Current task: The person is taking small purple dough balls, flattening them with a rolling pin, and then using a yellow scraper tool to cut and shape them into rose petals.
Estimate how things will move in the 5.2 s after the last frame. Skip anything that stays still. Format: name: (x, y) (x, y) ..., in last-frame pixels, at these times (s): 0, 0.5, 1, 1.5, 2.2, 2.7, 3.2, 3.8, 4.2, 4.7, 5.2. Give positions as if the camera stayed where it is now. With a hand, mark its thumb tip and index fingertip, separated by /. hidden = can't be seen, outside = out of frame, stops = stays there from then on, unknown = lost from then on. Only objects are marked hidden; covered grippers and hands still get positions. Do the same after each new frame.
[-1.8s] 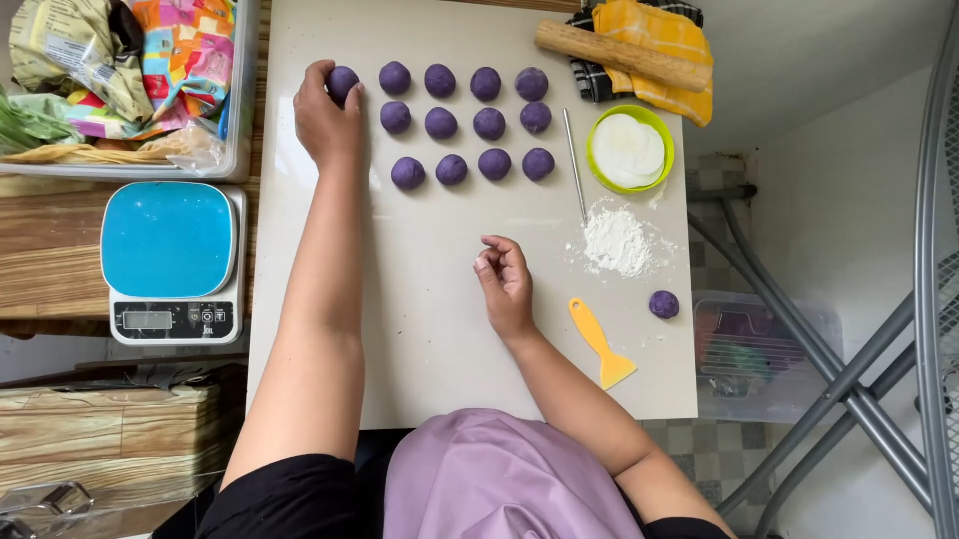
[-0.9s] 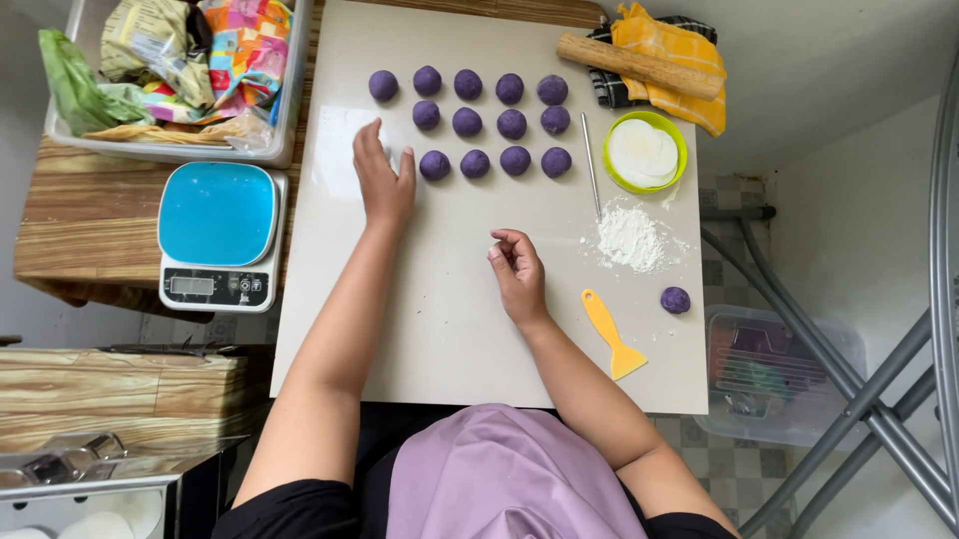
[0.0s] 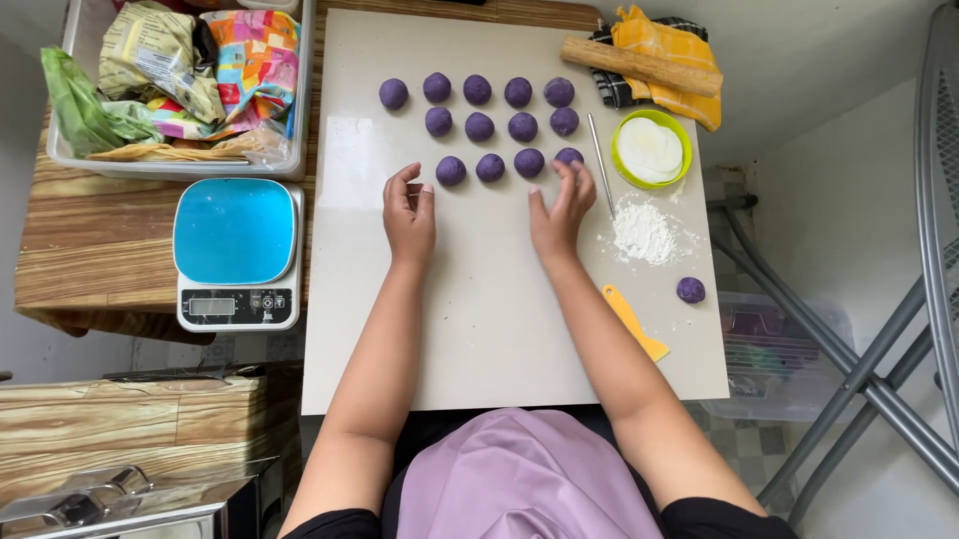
purple dough piece: (568, 160) (564, 163) (570, 173) (499, 266) (514, 269) (534, 239) (538, 247) (529, 238) (499, 271) (499, 271) (503, 264)
left hand: (425, 190)/(418, 169) (428, 191)/(422, 170) (431, 190)/(426, 172) (436, 190)/(434, 172) (434, 189)/(438, 175) (432, 187)/(438, 175) (432, 185)/(437, 173) (433, 186)/(437, 175) (433, 186)/(438, 176) (434, 183)/(440, 171) (436, 180)/(442, 168)
right hand: (533, 191)/(554, 166) (551, 161)/(554, 144) (572, 165)/(567, 157) (474, 266)/(484, 253) (489, 253)/(503, 273) (507, 229)/(527, 228) (524, 224)/(525, 246) (507, 230)/(514, 228) (476, 267)/(485, 265) (487, 282)/(484, 258) (604, 243)/(645, 220)

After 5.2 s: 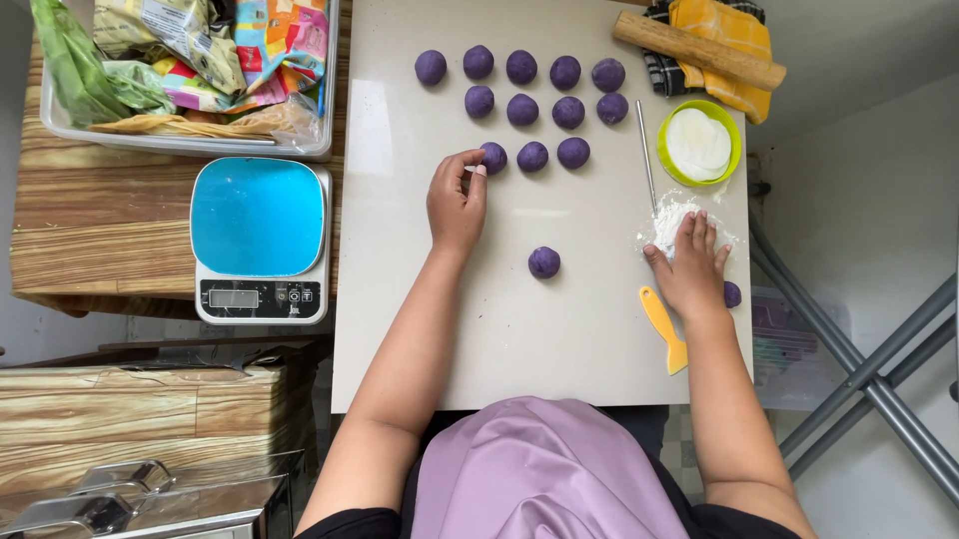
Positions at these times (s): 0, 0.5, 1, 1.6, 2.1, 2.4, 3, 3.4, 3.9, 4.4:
left hand: (478, 170)/(485, 156) (478, 171)/(485, 160) (478, 172)/(484, 159) (479, 171)/(486, 159) (478, 171)/(487, 159) (462, 165)/(472, 152) (459, 167)/(466, 153) (466, 172)/(474, 159) (465, 181)/(473, 169) (464, 161)/(472, 151)
right hand: (647, 243)/(689, 219) (701, 234)/(699, 226) (515, 258)/(517, 251) (494, 348)/(490, 300) (646, 232)/(676, 244) (526, 290)/(528, 262) (497, 390)/(481, 329) (660, 312)/(655, 303) (665, 185)/(664, 164) (695, 61)/(707, 44)

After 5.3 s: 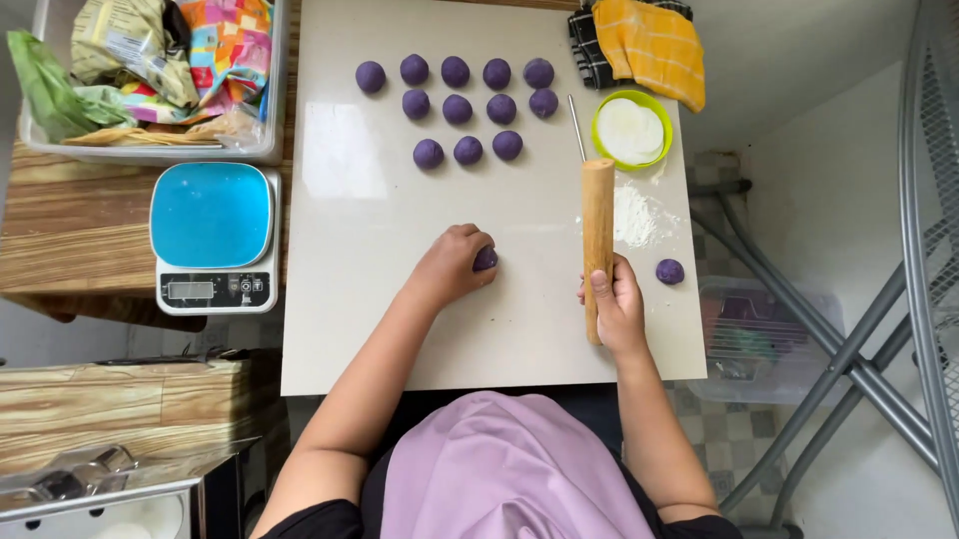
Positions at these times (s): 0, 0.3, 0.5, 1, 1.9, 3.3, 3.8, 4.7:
wooden rolling pin: (598, 250) (518, 237) (462, 264) (474, 250) (473, 235) (468, 221) (473, 243) (472, 219)
left hand: (492, 274)/(488, 251) (432, 250)/(431, 238) (399, 223)/(396, 206) (444, 221)/(428, 194) (446, 230)/(437, 200) (442, 183)/(398, 142) (450, 236)/(417, 195) (454, 179)/(413, 129)
right hand: (600, 271)/(594, 259) (530, 267)/(544, 237) (493, 278)/(492, 248) (491, 221)/(506, 185) (494, 240)/(491, 198) (477, 198)/(498, 134) (489, 251)/(496, 202) (486, 185)/(504, 127)

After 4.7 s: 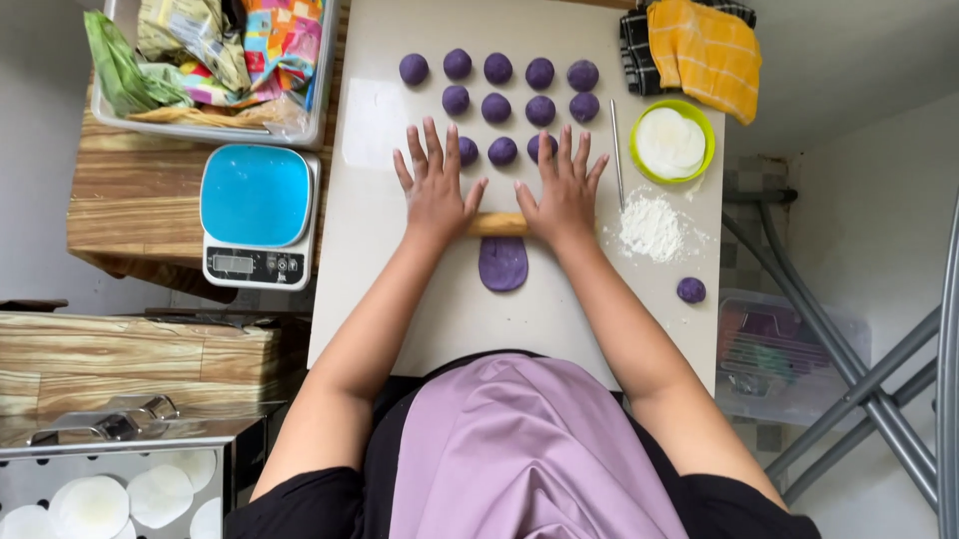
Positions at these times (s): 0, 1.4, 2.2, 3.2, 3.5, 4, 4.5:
purple dough piece: (503, 259) (503, 259) (506, 255) (486, 235) stops
wooden rolling pin: (501, 225) (509, 262) (579, 259) (496, 231) (492, 224) (488, 253) (491, 221)
left hand: (487, 181)/(453, 128) (491, 275)/(470, 229) (509, 228)/(504, 224) (461, 203)/(449, 172) (469, 198)/(453, 166) (473, 260)/(447, 220) (471, 194)/(449, 153)
right hand: (518, 188)/(542, 133) (506, 281)/(517, 240) (581, 280)/(602, 252) (502, 245)/(506, 216) (507, 190)/(527, 166) (502, 257)/(525, 215) (504, 186)/(525, 140)

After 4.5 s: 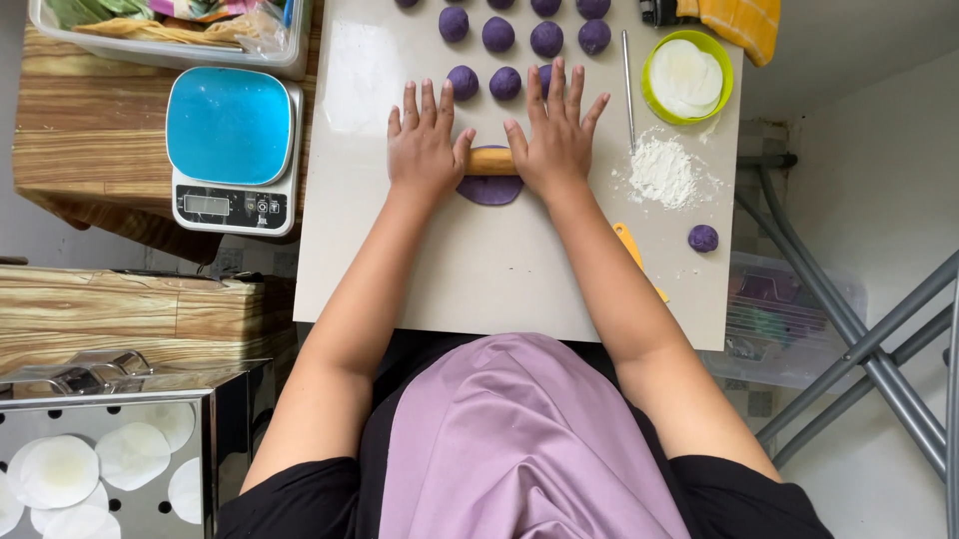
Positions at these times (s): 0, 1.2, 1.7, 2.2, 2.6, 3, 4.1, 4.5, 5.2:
wooden rolling pin: (493, 162) (491, 183) (490, 170) (488, 203) (487, 158) (485, 171) (486, 146) (481, 193) (486, 145)
left hand: (471, 131)/(448, 83) (475, 188)/(438, 138) (471, 155)/(431, 107) (464, 231)/(438, 182) (465, 138)/(429, 92) (465, 164)/(430, 117) (465, 110)/(425, 57) (462, 212)/(426, 161) (468, 114)/(422, 72)
right hand: (508, 121)/(532, 67) (502, 176)/(533, 126) (510, 145)/(535, 101) (505, 229)/(531, 179) (503, 126)/(529, 74) (503, 162)/(523, 114) (500, 110)/(530, 57) (509, 214)/(523, 172) (507, 103)/(532, 56)

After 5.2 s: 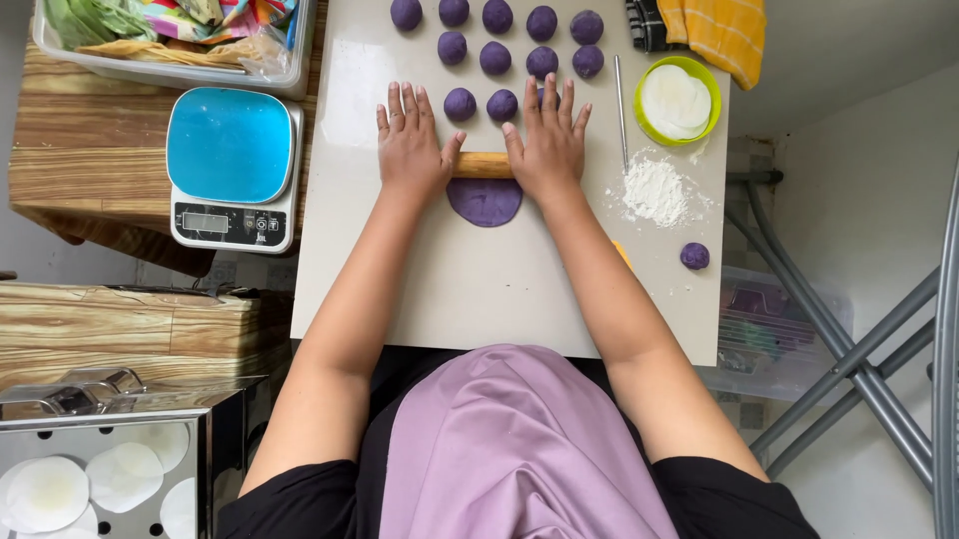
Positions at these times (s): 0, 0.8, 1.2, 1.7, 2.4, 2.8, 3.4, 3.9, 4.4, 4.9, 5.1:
purple dough piece: (484, 193) (484, 193) (484, 193) (484, 193) (496, 199) (509, 215) (493, 220) (495, 220) (475, 221) stops
wooden rolling pin: (484, 165) (538, 164) (613, 143) (614, 136) (614, 136) (614, 136) (614, 136) (626, 129) (609, 102) (473, 196) (466, 208)
left hand: (467, 135)/(421, 94) (457, 234)/(424, 185) (465, 237)/(430, 189) (485, 224)/(457, 171) (487, 180)/(490, 179) (498, 208)/(507, 199) (487, 233)/(464, 199) (496, 202)/(488, 196) (441, 216)/(413, 188) (430, 168)/(411, 136) (428, 205)/(408, 173)
right hand: (505, 125)/(529, 80) (560, 222)/(575, 200) (602, 195)/(631, 165) (545, 194)/(557, 157) (498, 180)/(504, 165) (523, 200)/(518, 198) (564, 177)/(577, 152) (606, 184)/(631, 148) (602, 174)/(628, 144) (499, 220)/(511, 168) (482, 238)/(507, 186)

